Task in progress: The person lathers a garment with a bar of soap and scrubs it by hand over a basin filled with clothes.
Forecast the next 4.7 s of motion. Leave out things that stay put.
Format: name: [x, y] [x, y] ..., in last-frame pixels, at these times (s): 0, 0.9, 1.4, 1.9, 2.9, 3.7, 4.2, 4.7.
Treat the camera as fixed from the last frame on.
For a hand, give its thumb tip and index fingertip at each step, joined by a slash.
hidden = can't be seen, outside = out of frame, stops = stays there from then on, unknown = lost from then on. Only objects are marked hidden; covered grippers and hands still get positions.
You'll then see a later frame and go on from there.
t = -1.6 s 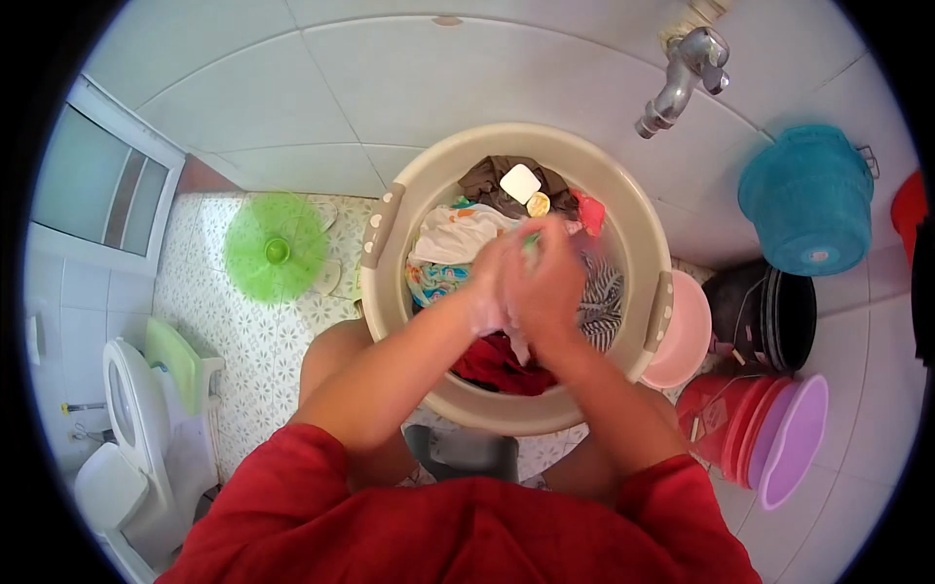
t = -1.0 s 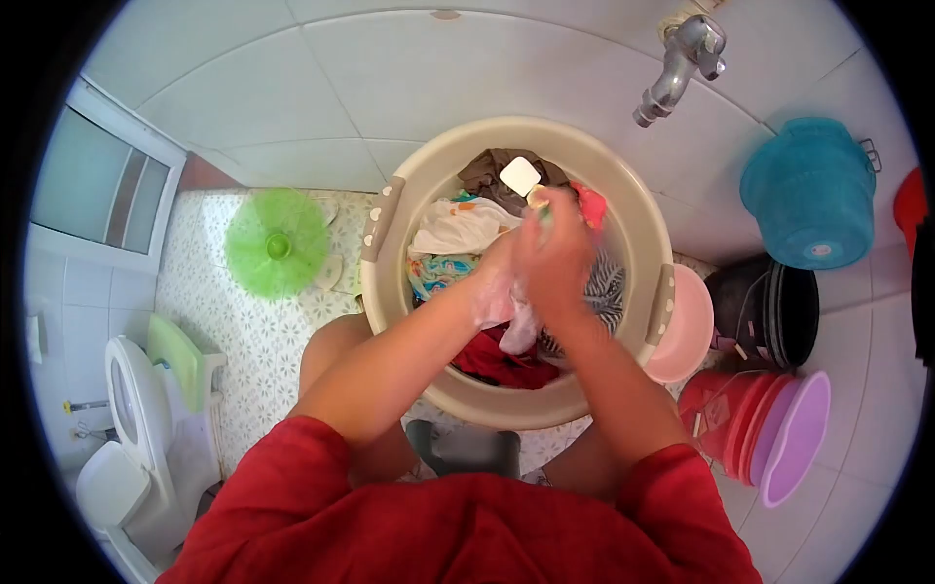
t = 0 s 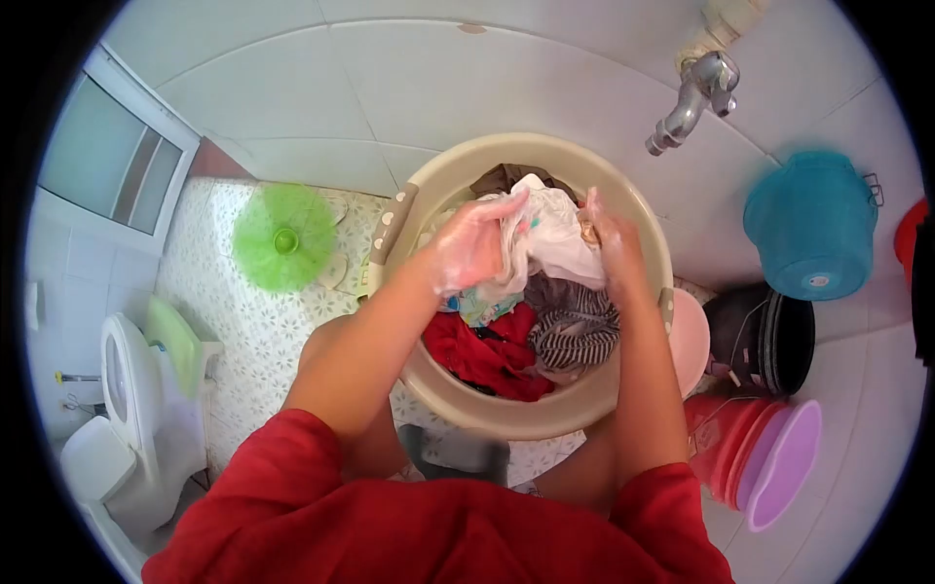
white garment with orange cartoon print: [538, 238] [500, 248] [503, 255] [479, 244] [493, 236] [512, 234] [504, 246] [526, 265]
left hand: [514, 190]/[534, 196] [534, 237]/[553, 252] [532, 220]/[555, 236] [502, 212]/[523, 228] [533, 238]/[559, 249] [508, 211]/[544, 231] [548, 233]/[564, 239] [551, 239]/[571, 252]
right hand: [598, 198]/[597, 205] [551, 206]/[566, 218] [548, 222]/[558, 225] [497, 260]/[509, 241] [535, 245]/[557, 247] [511, 264]/[525, 244] [561, 229]/[574, 213] [594, 215]/[607, 203]

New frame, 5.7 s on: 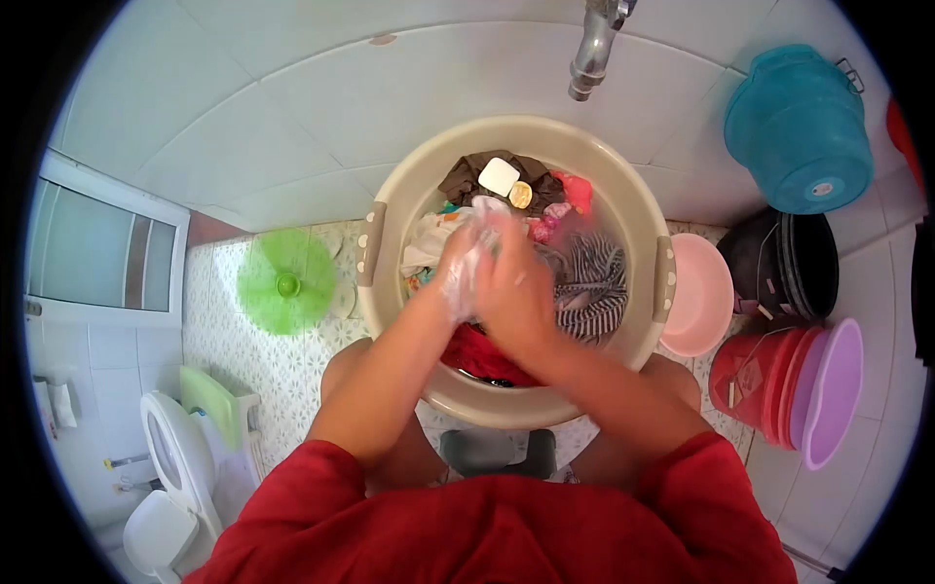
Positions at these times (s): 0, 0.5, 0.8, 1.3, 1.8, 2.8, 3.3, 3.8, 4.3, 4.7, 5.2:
white garment with orange cartoon print: [460, 238] [452, 233] [450, 240] [460, 232] [468, 239] [446, 232] [438, 235] [468, 240] [460, 238] stops
left hand: [489, 197]/[521, 209] [485, 198]/[512, 205] [502, 217]/[523, 226] [491, 196]/[520, 208] [512, 207]/[543, 215] [485, 195]/[517, 204] [485, 198]/[512, 211] [513, 209]/[542, 218] [503, 209]/[529, 220] [513, 217]/[536, 230] [489, 198]/[511, 209]
right hand: [492, 234]/[506, 207] [483, 239]/[496, 209] [501, 230]/[513, 201] [477, 239]/[488, 212] [512, 201]/[526, 171] [495, 227]/[511, 196] [474, 237]/[492, 210] [534, 201]/[541, 174] [521, 200]/[527, 179] [520, 205]/[532, 180] [501, 229]/[504, 199]

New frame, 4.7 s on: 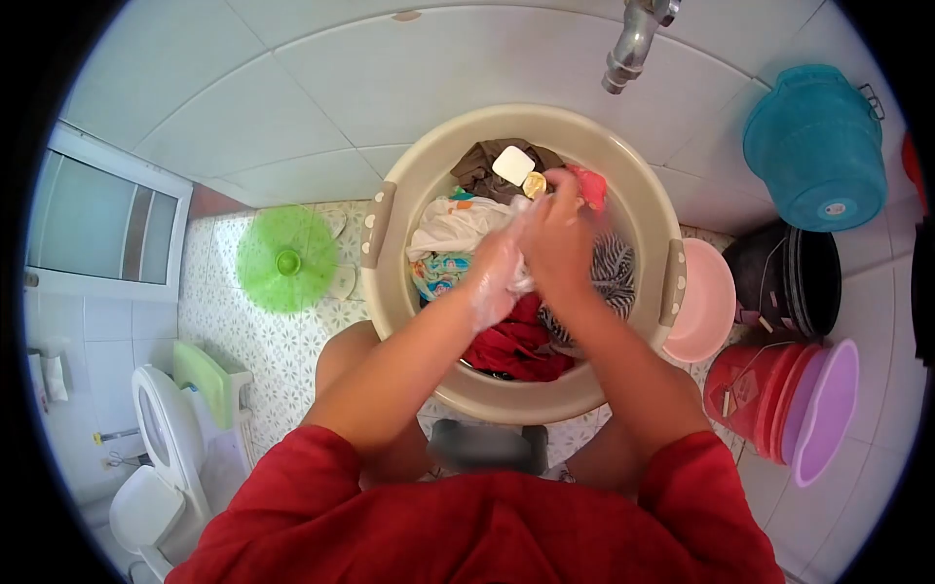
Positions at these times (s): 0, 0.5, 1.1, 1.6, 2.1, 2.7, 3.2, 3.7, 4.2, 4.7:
white garment with orange cartoon print: [475, 228] [473, 221] [518, 195] [465, 234] [451, 216] [459, 213] [448, 214] [455, 213] [458, 219] [447, 223]
small round yellow soap: [533, 185] [533, 185] [533, 185] [533, 185] hidden hidden hidden [517, 211] hidden hidden
left hand: [529, 209]/[551, 224] [504, 188]/[526, 200] [460, 191]/[478, 164] [457, 180]/[507, 181] [422, 176]/[472, 172] [438, 171]/[487, 159] [480, 182]/[528, 180] [477, 186]/[500, 175] [499, 189]/[540, 179] [493, 175]/[540, 169]
right hand: [538, 197]/[551, 172] [516, 220]/[522, 189] [593, 173]/[584, 149] [522, 257]/[501, 214] [526, 191]/[529, 170] [521, 196]/[521, 168] [496, 204]/[487, 167] [509, 207]/[496, 180] [512, 191]/[508, 171] [501, 191]/[505, 155]

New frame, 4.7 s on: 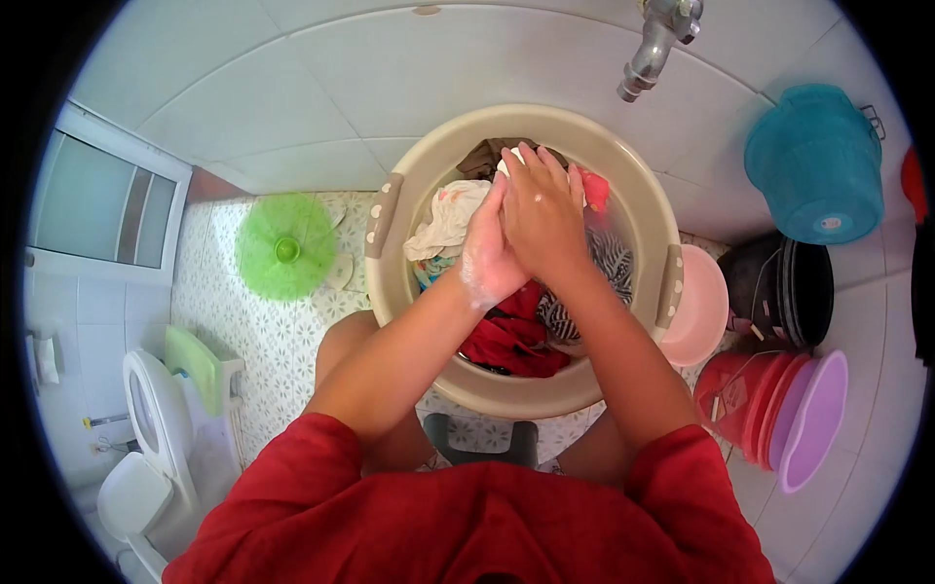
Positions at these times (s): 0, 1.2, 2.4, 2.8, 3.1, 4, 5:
white garment with orange cartoon print: [456, 216] [487, 206] [472, 215] [469, 217] [466, 209] [530, 216] [491, 216]
left hand: [504, 172]/[550, 169] [464, 173]/[523, 177] [496, 180]/[539, 180] [500, 194]/[530, 193] [506, 175]/[536, 178] [501, 215]/[529, 207] [500, 208]/[530, 207]
right hand: [511, 188]/[515, 154] [505, 222]/[499, 191] [520, 205]/[530, 172] [525, 196]/[529, 184] [519, 191]/[518, 177] [500, 218]/[487, 203] [488, 211]/[492, 211]

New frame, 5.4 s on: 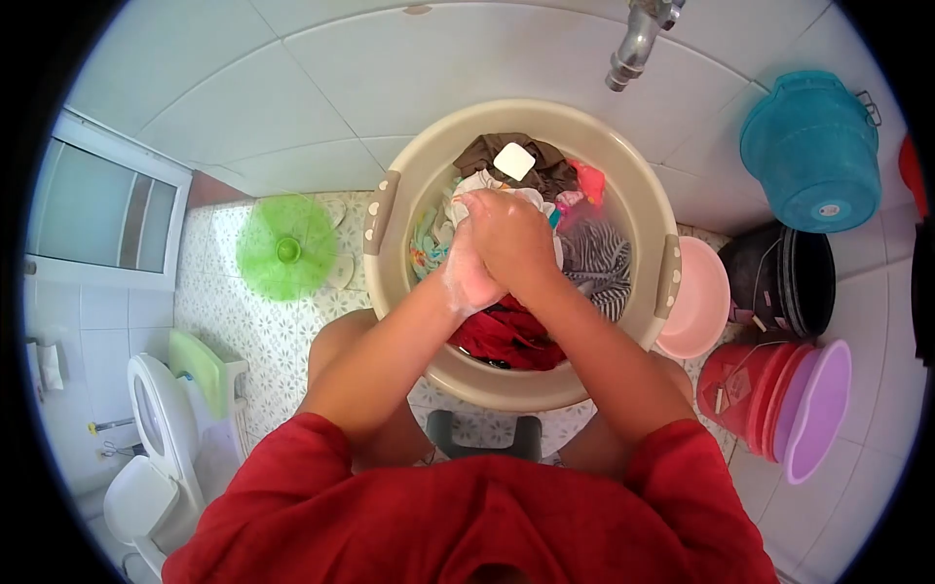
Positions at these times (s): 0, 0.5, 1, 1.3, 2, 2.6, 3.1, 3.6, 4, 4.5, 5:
white garment with orange cartoon print: [497, 197] [501, 202] [491, 240] [477, 232] [482, 199] [475, 217] [485, 216] [464, 211] [490, 216] [505, 217] [484, 206]
left hand: [456, 208]/[472, 188] [468, 205]/[488, 194] [472, 195]/[512, 195] [454, 188]/[483, 192] [480, 180]/[510, 176] [526, 205]/[547, 213] [478, 178]/[497, 180] [502, 191]/[528, 199] [528, 201]/[551, 220] [492, 169]/[517, 179] [491, 195]/[518, 197]
right hand: [465, 206]/[474, 206] [475, 207]/[471, 195] [519, 156]/[517, 152] [505, 137]/[504, 118] [523, 203]/[509, 212] [513, 193]/[530, 192] [514, 202]/[513, 206] [501, 204]/[518, 199] [525, 189]/[543, 196] [543, 179]/[545, 182] [471, 245]/[488, 231]

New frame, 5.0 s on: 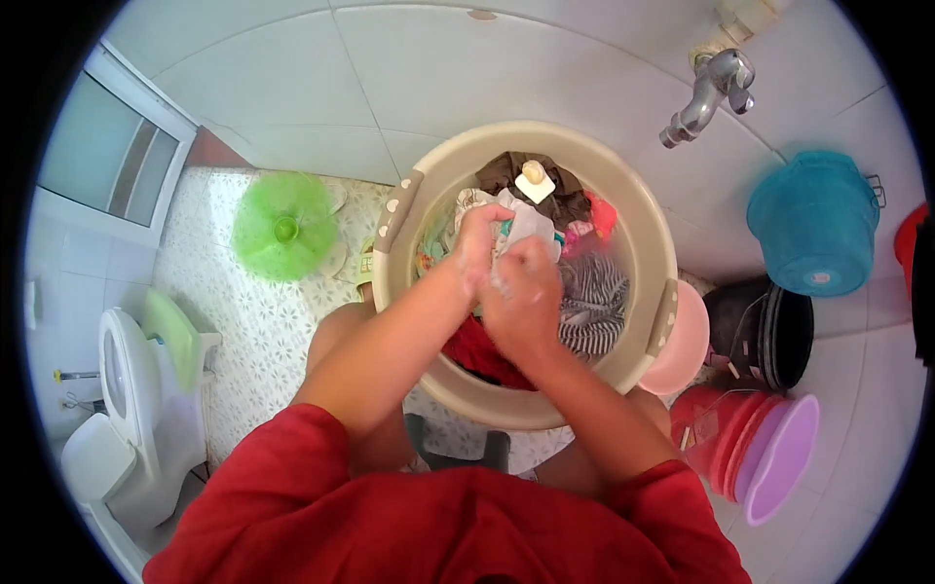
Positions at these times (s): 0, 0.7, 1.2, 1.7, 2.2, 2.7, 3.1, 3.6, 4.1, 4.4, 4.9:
white garment with orange cartoon print: [511, 226] [507, 222] [504, 220] [527, 213] [536, 220] [495, 217] [505, 224] [505, 213] [535, 228] [525, 239] [516, 226]
left hand: [517, 215]/[542, 222] [521, 196]/[536, 217] [548, 209]/[566, 227] [512, 183]/[528, 181] [501, 187]/[517, 189] [532, 199]/[556, 212] [543, 209]/[560, 228] [535, 207]/[549, 219] [534, 200]/[551, 217] [527, 199]/[549, 209] [538, 206]/[544, 222]
right hand: [495, 263]/[515, 252] [523, 240]/[527, 218] [552, 214]/[564, 195] [577, 214]/[564, 209] [577, 207]/[568, 204] [534, 217]/[545, 218] [569, 215]/[579, 192] [543, 233]/[568, 194] [513, 249]/[537, 211] [553, 214]/[567, 211] [545, 233]/[557, 214]

